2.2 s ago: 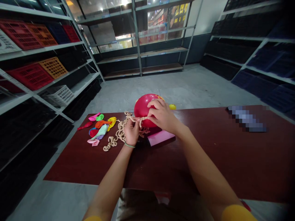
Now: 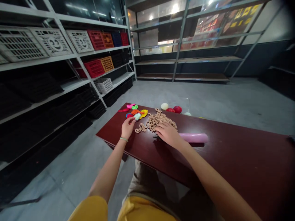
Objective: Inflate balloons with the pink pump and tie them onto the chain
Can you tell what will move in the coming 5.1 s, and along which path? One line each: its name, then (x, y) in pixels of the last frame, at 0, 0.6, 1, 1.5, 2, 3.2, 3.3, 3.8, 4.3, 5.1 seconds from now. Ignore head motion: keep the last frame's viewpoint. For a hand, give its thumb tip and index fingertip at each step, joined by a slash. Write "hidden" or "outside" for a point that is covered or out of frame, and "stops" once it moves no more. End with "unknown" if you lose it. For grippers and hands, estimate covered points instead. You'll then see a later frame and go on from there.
light pink balloon: (132, 119) (130, 121) (130, 125) (154, 121) (169, 111) (166, 111) (166, 111) (169, 111) (169, 111) (159, 109)
pink hand pump with black nozzle: (186, 138) (186, 138) (186, 138) (182, 138) (191, 134) (189, 131) (189, 131) (189, 131) (188, 131) (178, 129)
left hand: (135, 121)/(135, 119) (131, 124)/(130, 126) (130, 122)/(130, 122) (154, 121)/(155, 120) (162, 109)/(163, 107) (167, 111)/(165, 109) (167, 111)/(166, 109) (169, 113)/(167, 109) (172, 116)/(165, 114) (160, 109)/(164, 111)
right hand: (157, 132)/(155, 131) (139, 134)/(137, 134) (146, 134)/(143, 133) (180, 137)/(179, 132) (192, 138)/(191, 129) (191, 136)/(193, 129) (191, 135)/(193, 129) (189, 136)/(192, 129) (187, 134)/(190, 127) (182, 137)/(183, 124)

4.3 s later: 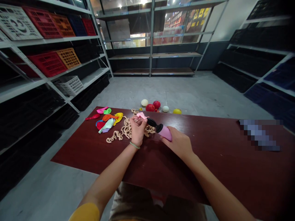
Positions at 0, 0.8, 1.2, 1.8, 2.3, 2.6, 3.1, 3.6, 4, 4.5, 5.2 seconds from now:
light pink balloon: (141, 115) (129, 115) (128, 116) (120, 118) (98, 115) (117, 111) (102, 115) (108, 112) (113, 111) (102, 113) (105, 113)
pink hand pump with black nozzle: (164, 131) (154, 132) (153, 132) (149, 135) (155, 134) (152, 134) (155, 134) (157, 134) (154, 134) (160, 133) (156, 131)
left hand: (146, 120)/(138, 118) (131, 114)/(136, 115) (129, 114)/(136, 118) (122, 114)/(128, 118) (111, 115)/(117, 118) (129, 116)/(133, 120) (116, 116)/(120, 119) (119, 113)/(124, 117) (124, 115)/(130, 119) (113, 113)/(121, 116) (120, 114)/(125, 117)
right hand: (163, 136)/(166, 128) (158, 140)/(158, 126) (157, 141)/(158, 131) (155, 142)/(156, 132) (162, 139)/(162, 131) (158, 140)/(158, 133) (163, 140)/(162, 133) (165, 139)/(165, 131) (159, 140)/(160, 133) (167, 137)/(166, 129) (164, 136)/(164, 127)

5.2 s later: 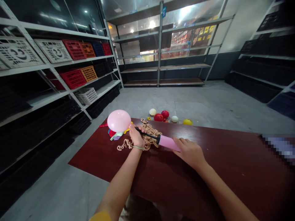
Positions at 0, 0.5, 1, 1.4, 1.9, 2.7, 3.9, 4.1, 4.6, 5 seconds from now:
light pink balloon: (119, 121) (119, 121) (118, 114) (122, 113) (110, 119) (112, 120) (114, 117) (126, 112) (108, 117) (123, 112)
pink hand pump with black nozzle: (166, 142) (166, 143) (177, 138) (164, 145) (174, 138) (172, 141) (166, 145) (161, 144) (173, 142) (161, 144)
left hand: (132, 122)/(136, 126) (132, 125)/(136, 128) (133, 118)/(137, 121) (137, 122)/(141, 126) (126, 120)/(130, 123) (128, 120)/(132, 123) (132, 122)/(135, 126) (141, 123)/(144, 128) (129, 120)/(130, 124) (141, 122)/(144, 127)
right hand: (175, 147)/(174, 138) (173, 148)/(172, 139) (185, 142)/(186, 135) (170, 150)/(170, 138) (183, 143)/(183, 137) (181, 146)/(181, 140) (173, 150)/(173, 142) (168, 152)/(168, 144) (180, 147)/(179, 139) (167, 151)/(168, 144)

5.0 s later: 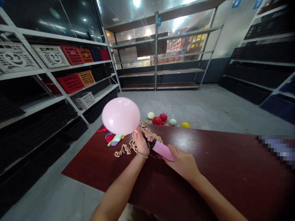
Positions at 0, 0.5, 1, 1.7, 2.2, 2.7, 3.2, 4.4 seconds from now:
light pink balloon: (121, 116) (100, 127) (117, 125) (110, 122) (113, 117) (135, 110) (140, 112) (170, 128)
pink hand pump with black nozzle: (160, 149) (171, 146) (163, 148) (171, 143) (171, 155) (169, 152) stops
left hand: (139, 126)/(142, 131) (124, 124)/(128, 128) (139, 127)/(143, 131) (130, 125)/(133, 129) (131, 122)/(134, 127) (146, 126)/(147, 133) (149, 128)/(149, 136) (160, 137)/(158, 146)
right hand: (166, 156)/(167, 148) (181, 150)/(178, 141) (168, 155)/(169, 144) (176, 150)/(178, 140) (178, 159)/(177, 147) (179, 155)/(174, 146) (179, 153)/(173, 144) (162, 139)/(155, 133)

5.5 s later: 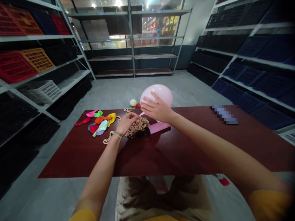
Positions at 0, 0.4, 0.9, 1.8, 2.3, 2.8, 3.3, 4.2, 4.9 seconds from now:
light pink balloon: (157, 100) (132, 103) (135, 104) (145, 107) (139, 107) (133, 104) (130, 103) (131, 102) (132, 106)
short beige cord: hidden hidden (144, 117) (132, 100) (124, 112) (125, 113) (126, 114) (128, 113) (133, 114)
left hand: (140, 117)/(138, 119) (130, 113)/(128, 117) (130, 114)/(130, 116) (131, 115)/(131, 115) (126, 114)/(127, 114) (124, 112)/(125, 113) (123, 112)/(123, 113) (122, 111)/(122, 114) (131, 118)/(135, 113)
right hand: (148, 112)/(139, 111) (144, 118)/(143, 119) (146, 116)/(146, 117) (131, 94)/(129, 94) (128, 109)/(125, 110) (126, 108)/(125, 111) (129, 118)/(129, 114) (133, 116)/(133, 116) (138, 113)/(137, 114)

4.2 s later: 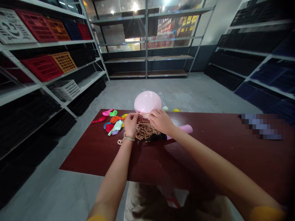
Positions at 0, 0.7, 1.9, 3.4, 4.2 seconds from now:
light pink balloon: (148, 104) (149, 108) (157, 110) stops
short beige cord: (144, 115) (150, 117) (152, 122) (155, 127) (153, 131)
left hand: (139, 113)/(138, 115) (148, 121)/(151, 116) (154, 123)/(150, 130) (157, 126)/(156, 125) (157, 129)/(155, 127)
right hand: (149, 119)/(149, 118) (155, 115)/(154, 117) (146, 116)/(155, 122) (168, 122)/(165, 122) (161, 128)/(161, 130)

